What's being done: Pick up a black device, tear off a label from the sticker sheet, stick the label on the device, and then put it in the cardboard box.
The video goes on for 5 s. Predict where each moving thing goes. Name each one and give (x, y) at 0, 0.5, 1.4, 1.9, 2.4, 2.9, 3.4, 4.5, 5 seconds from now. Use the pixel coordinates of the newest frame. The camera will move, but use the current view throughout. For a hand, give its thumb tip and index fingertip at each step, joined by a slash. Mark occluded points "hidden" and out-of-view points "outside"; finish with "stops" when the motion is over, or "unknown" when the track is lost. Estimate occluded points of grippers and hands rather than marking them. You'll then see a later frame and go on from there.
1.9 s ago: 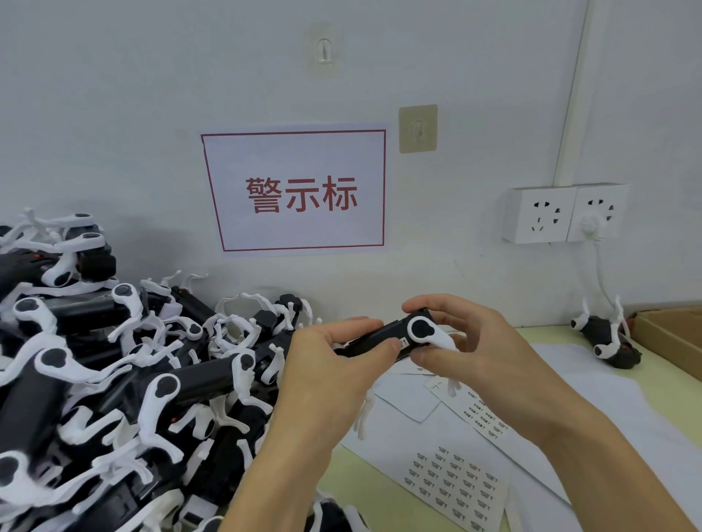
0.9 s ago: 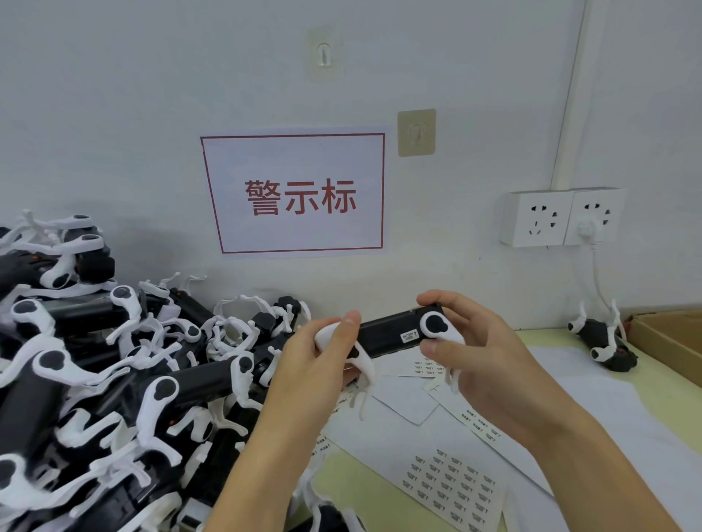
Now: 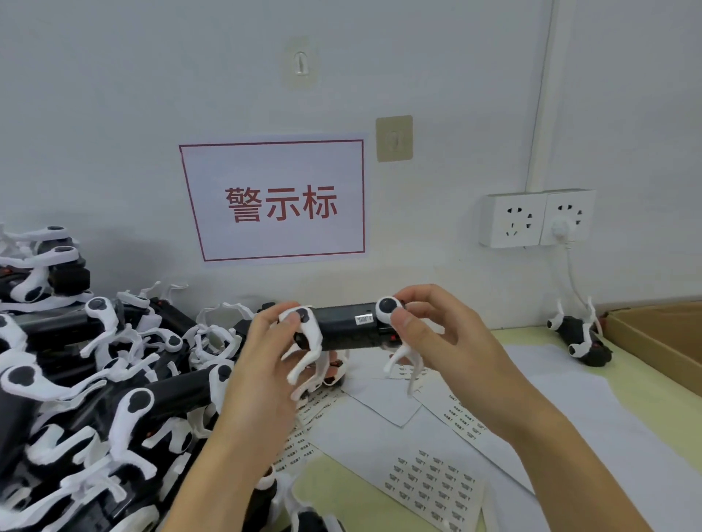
black robot dog device with white legs: (347, 327) (439, 356) outside outside outside outside outside outside outside
left hand: (302, 321)/(310, 311) (366, 347)/(379, 314) outside outside outside outside outside outside (669, 397)/(696, 418)
right hand: (393, 315)/(386, 308) (444, 352)/(420, 357) outside outside outside (701, 455)/outside (698, 471)/(677, 427) outside/(701, 416) outside

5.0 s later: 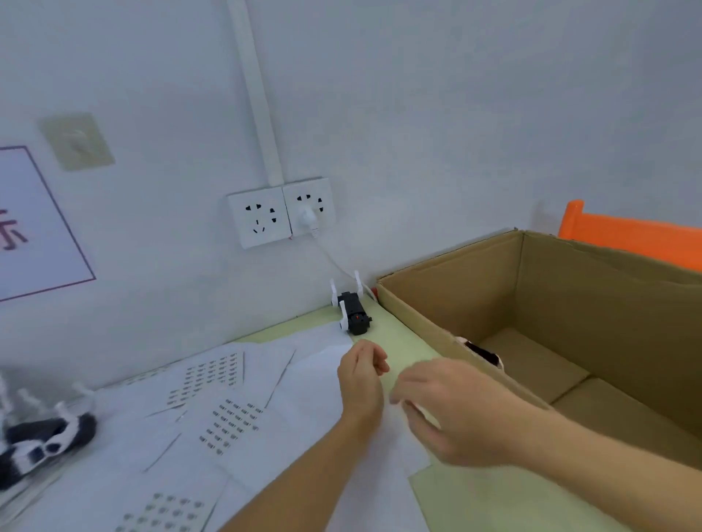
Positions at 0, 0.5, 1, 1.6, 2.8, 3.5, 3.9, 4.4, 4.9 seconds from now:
black robot dog device with white legs: (46, 439) (46, 439) (46, 439) (43, 440) (117, 439) (89, 453) (75, 451) (34, 449) (47, 407)
left hand: (372, 353)/(387, 365) (291, 368)/(310, 364) outside/(82, 528) outside/(79, 521) (91, 454)/(83, 420) (58, 446)/(63, 483) (17, 444)/(61, 467) outside/(41, 429) outside
right hand: (408, 403)/(394, 402) (352, 445)/(369, 450) (180, 462)/(170, 464) (51, 425)/(56, 434) (144, 396)/(136, 437) (57, 415)/(69, 414) (52, 411)/(42, 425) (9, 400)/(15, 422) (41, 364)/(51, 391)

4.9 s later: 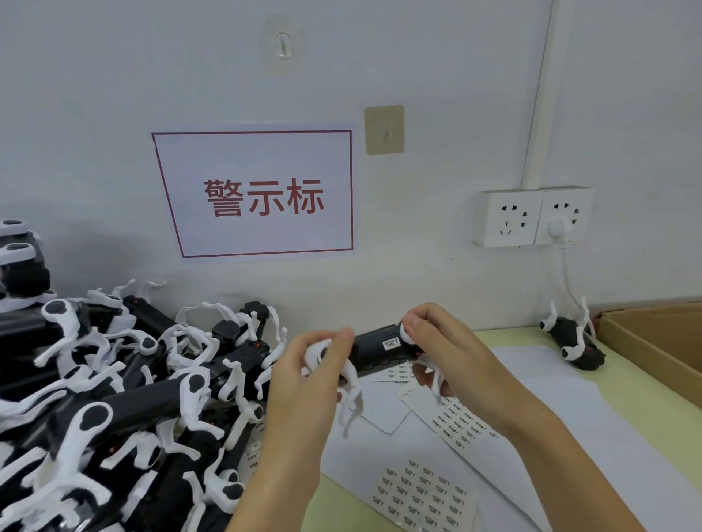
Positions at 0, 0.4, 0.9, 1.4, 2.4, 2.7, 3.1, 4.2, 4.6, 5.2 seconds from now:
black robot dog device with white legs: (373, 350) (364, 347) (369, 346) (364, 363) outside outside outside outside outside outside
left hand: (348, 330)/(351, 339) (316, 325)/(329, 338) (341, 349)/(331, 320) (330, 378)/(333, 336) outside/(690, 407) outside outside/(663, 476) outside/(669, 462) (670, 416)/(679, 412) (618, 389)/(648, 382)
right hand: (405, 313)/(403, 338) (402, 320)/(397, 342) (415, 353)/(402, 326) (390, 390)/(373, 330) outside outside outside outside outside outside

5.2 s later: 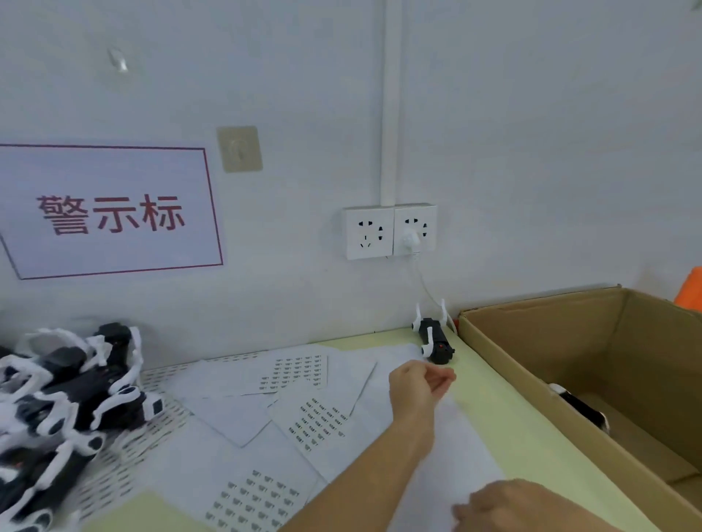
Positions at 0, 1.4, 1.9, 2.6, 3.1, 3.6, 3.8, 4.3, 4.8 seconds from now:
black robot dog device with white legs: hidden outside outside (238, 448) (232, 443) (244, 404) (242, 399) (166, 378) (167, 369)
black robot dog device with white legs: hidden outside outside (38, 508) (101, 499) (71, 507) (113, 475) stops
left hand: (432, 382)/(450, 374) (109, 405)/(131, 403) (156, 419)/(177, 407) (117, 428)/(139, 449) (123, 403)/(126, 429) (178, 406)/(157, 407) (206, 419)/(189, 378) (197, 397)/(172, 349) (136, 365)/(148, 356)
right hand: (452, 517)/(452, 516) outside/(37, 527) (121, 488)/(107, 452) (245, 396)/(233, 397) (240, 379)/(229, 385) (237, 354)/(248, 334) (222, 358)/(241, 333) (152, 375)/(157, 328) (187, 393)/(199, 347)

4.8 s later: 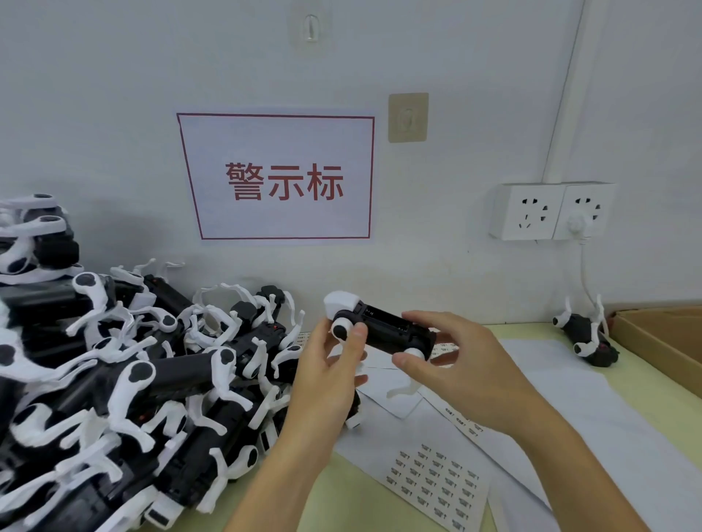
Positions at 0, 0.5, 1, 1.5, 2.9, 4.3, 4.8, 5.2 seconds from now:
black robot dog device with white legs: (381, 328) (400, 352) (369, 359) stops
white sticker sheet: (479, 435) (479, 435) (479, 435) (479, 435) (552, 470) stops
left hand: (362, 320)/(362, 313) (391, 375)/(384, 349) (334, 394)/(332, 371) (438, 385)/(420, 333) (510, 427)/(510, 422) (495, 422)/(512, 430) (491, 417)/(509, 428) (493, 416)/(512, 427)
right hand: (396, 354)/(398, 312) (397, 366)/(412, 340) (409, 359)/(413, 333) (512, 421)/(527, 393) (513, 426)/(513, 386) (506, 422)/(505, 390) (512, 424)/(509, 387) (512, 424)/(508, 386)

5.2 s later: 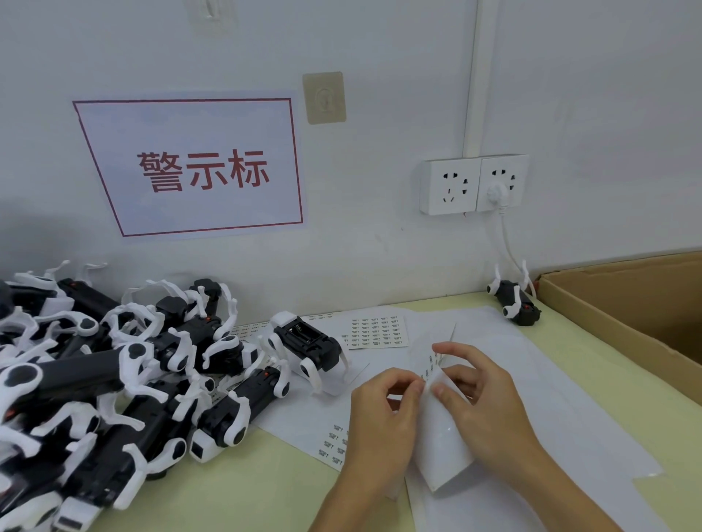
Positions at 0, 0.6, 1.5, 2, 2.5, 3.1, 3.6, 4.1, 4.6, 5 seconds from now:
white sticker sheet: (441, 418) (441, 419) (537, 406) (518, 405) (520, 415) (508, 364) (506, 358) stops
small white label: (424, 378) (424, 385) (384, 367) (394, 372) (393, 372) (392, 371) (397, 376) (388, 375) (400, 377) (408, 381)
left hand: (416, 379)/(431, 387) (420, 384)/(428, 392) (383, 364)/(397, 386) (391, 371)/(404, 391) (388, 373)/(401, 390) (390, 371)/(403, 391) (395, 377)/(407, 396) (380, 372)/(389, 380) (391, 374)/(410, 369) (399, 379)/(408, 383)
right hand: (434, 385)/(427, 350) (436, 390)/(428, 354) (545, 406)/(548, 384) (503, 409)/(520, 389) (516, 415)/(512, 406) (507, 362)/(519, 356) (479, 358)/(475, 339) (390, 382)/(378, 386) (407, 380)/(389, 366) (412, 384)/(403, 389)

